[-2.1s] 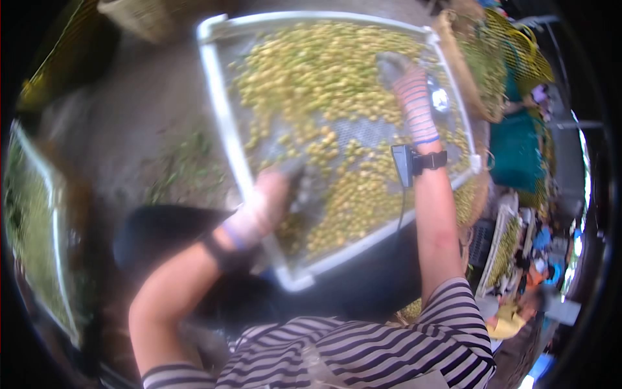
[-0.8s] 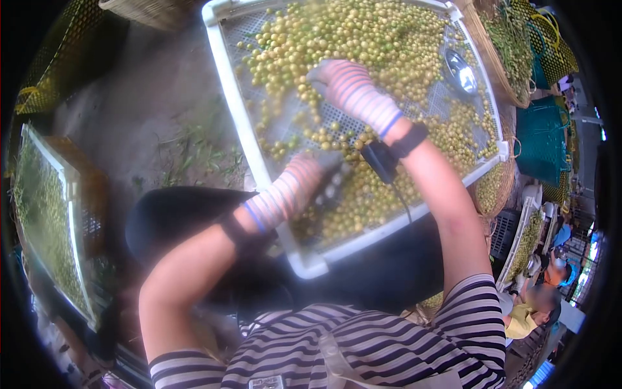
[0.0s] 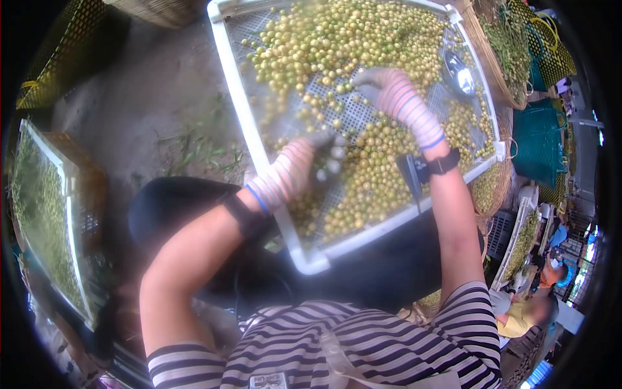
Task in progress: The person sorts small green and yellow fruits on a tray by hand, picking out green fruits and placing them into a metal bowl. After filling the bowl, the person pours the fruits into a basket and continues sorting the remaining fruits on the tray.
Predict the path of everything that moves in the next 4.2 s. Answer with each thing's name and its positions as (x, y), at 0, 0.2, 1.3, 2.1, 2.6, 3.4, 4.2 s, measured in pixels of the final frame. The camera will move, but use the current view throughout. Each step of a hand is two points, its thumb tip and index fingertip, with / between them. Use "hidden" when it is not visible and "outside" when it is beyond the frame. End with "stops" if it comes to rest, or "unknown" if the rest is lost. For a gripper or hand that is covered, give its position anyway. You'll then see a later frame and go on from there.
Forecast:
handful of green fruits: (326, 159) (327, 162) (327, 161) (329, 157) (338, 164) (344, 170) (344, 171)
left hand: (326, 129)/(339, 142) (333, 138)/(342, 151) (330, 135)/(341, 145) (332, 125)/(346, 138) (344, 138)/(353, 149) (350, 145)/(360, 155) (351, 143)/(359, 157)
right hand: (359, 94)/(352, 89) (352, 83)/(347, 76) (345, 109)/(341, 101) (346, 130)/(339, 121) (397, 110)/(392, 104) (397, 123)/(397, 116) (409, 131)/(408, 125)

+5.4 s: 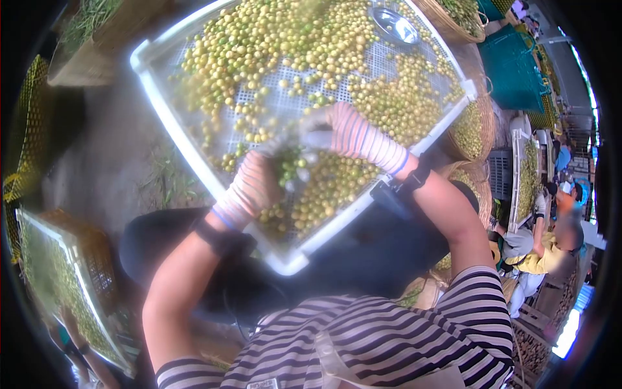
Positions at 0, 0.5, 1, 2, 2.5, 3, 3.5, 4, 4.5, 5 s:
small metal bowl: (395, 26) (395, 26) (395, 26) (364, 69) stops
handful of green fruits: (289, 165) (283, 159) (280, 161) (355, 80) (355, 80) (355, 80) (355, 80) hidden hidden hidden
left hand: (285, 131)/(304, 142) (288, 127)/(296, 131) (289, 139)/(298, 136) (316, 98)/(316, 78) (288, 135)/(290, 133) (285, 137)/(287, 138) (271, 126)/(265, 101) (254, 124)/(249, 90) (249, 207)/(256, 188) (217, 172)/(219, 174)
right hand: (306, 143)/(302, 138) (299, 130)/(299, 131) (379, 55)/(379, 67) (392, 75)/(387, 80) (348, 64)/(357, 66) (350, 69)/(352, 65) (361, 122)/(362, 122) (287, 112)/(279, 103) (282, 103)/(271, 104) (251, 85)/(249, 82)

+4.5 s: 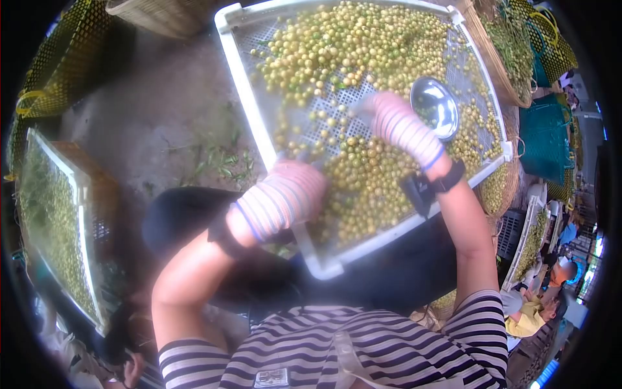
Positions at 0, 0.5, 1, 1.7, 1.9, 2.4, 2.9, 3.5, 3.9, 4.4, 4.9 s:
left hand: (309, 206)/(317, 189) (292, 164)/(291, 165) (276, 131)/(274, 136) (221, 69)/(242, 73) (210, 55)/(230, 58) (228, 57)/(248, 59) (252, 59)/(272, 67) (235, 47)/(257, 50) (259, 64)/(278, 69) (293, 82)/(308, 90) (306, 102)/(321, 110)
right hand: (364, 118)/(351, 115) (340, 90)/(335, 86) (299, 95)/(297, 89) (292, 97)/(289, 92) (297, 97)/(300, 90) (312, 75)/(312, 71) (346, 77)/(351, 74) (310, 105)/(307, 90) (341, 83)/(341, 81) (360, 66)/(358, 63) (331, 100)/(323, 92)

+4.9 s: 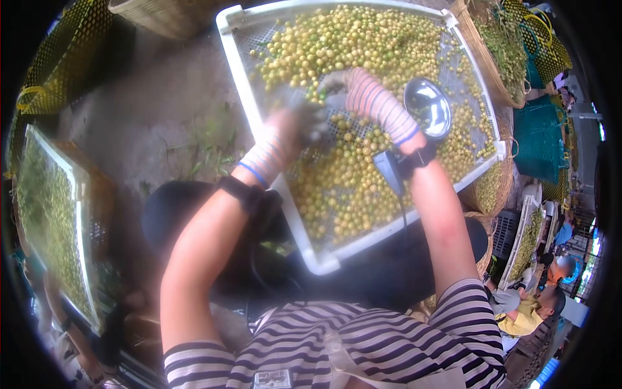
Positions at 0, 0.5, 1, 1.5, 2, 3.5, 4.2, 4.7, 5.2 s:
handful of green fruits: (309, 124) (313, 126) (316, 130) (323, 134) (326, 133) (326, 144) (333, 146) stops
left hand: (303, 101)/(317, 108) (320, 109)/(328, 110) (320, 104)/(330, 114) (323, 105)/(338, 120) (317, 102)/(337, 119) (329, 110)/(340, 125) (338, 123)/(347, 133) stops
right hand: (327, 99)/(320, 91) (377, 72)/(378, 72) (340, 95)/(340, 92) (396, 87)/(398, 86) (344, 101)/(346, 95) (358, 87)/(359, 82) (389, 85)/(386, 79) (393, 96)/(397, 90) (392, 59)/(393, 50)

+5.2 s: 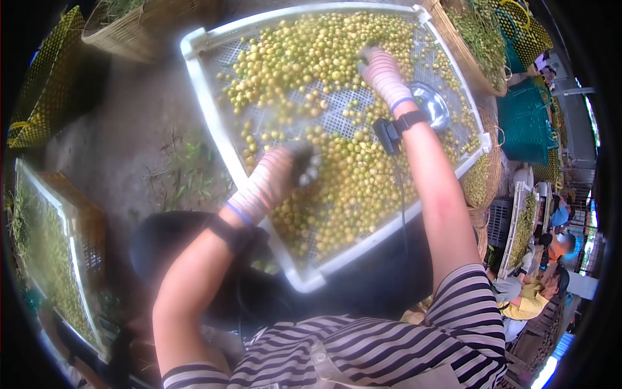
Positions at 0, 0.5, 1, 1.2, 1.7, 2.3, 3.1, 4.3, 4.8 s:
handful of green fruits: (304, 165) (306, 165) (295, 149) (304, 172) (309, 187) (294, 174) (275, 159) (263, 137) (292, 158)
left hand: (306, 140)/(316, 151) (307, 142)/(316, 151) (280, 122)/(300, 136) (305, 143)/(315, 156) (319, 161)/(325, 177) (331, 186)/(334, 196) (261, 132)/(277, 139) (247, 114)/(264, 119) (288, 127)/(298, 137)
right hand: (361, 65)/(362, 55) (335, 76)/(336, 75) (301, 147)/(303, 129) (287, 99)/(287, 86) (274, 101)/(278, 95) (225, 117)/(203, 105) (259, 109)/(255, 103) (256, 101)/(248, 99) (230, 55)/(230, 52)

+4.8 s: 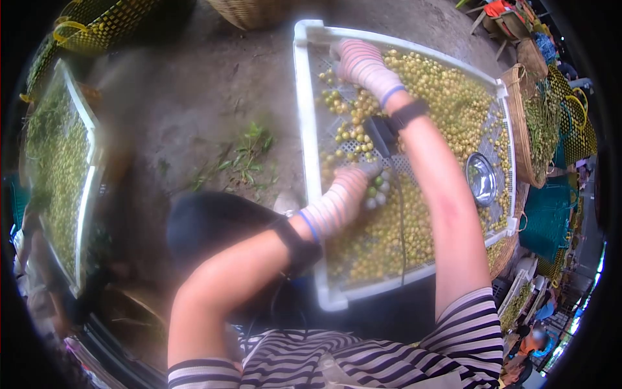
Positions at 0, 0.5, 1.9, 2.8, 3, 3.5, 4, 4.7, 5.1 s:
handful of green fruits: (373, 190) (372, 197) (369, 172) (396, 191) (405, 200) (484, 188) (473, 172) stops
left hand: (380, 160)/(386, 174) (381, 172)/(386, 188) (361, 147)/(379, 159) (401, 153)/(410, 177) (426, 168)/(429, 185) (492, 176)/(489, 186) (497, 161)/(488, 160) (375, 120)/(375, 114) (367, 67)/(374, 63)
right hand: (344, 63)/(342, 59) (369, 81)/(364, 76) (387, 169)/(383, 159) (405, 174)/(407, 172) (417, 178)/(421, 178) (525, 227)/(521, 220) (491, 243)/(488, 238) (385, 173)/(380, 168) (345, 163)/(348, 157)

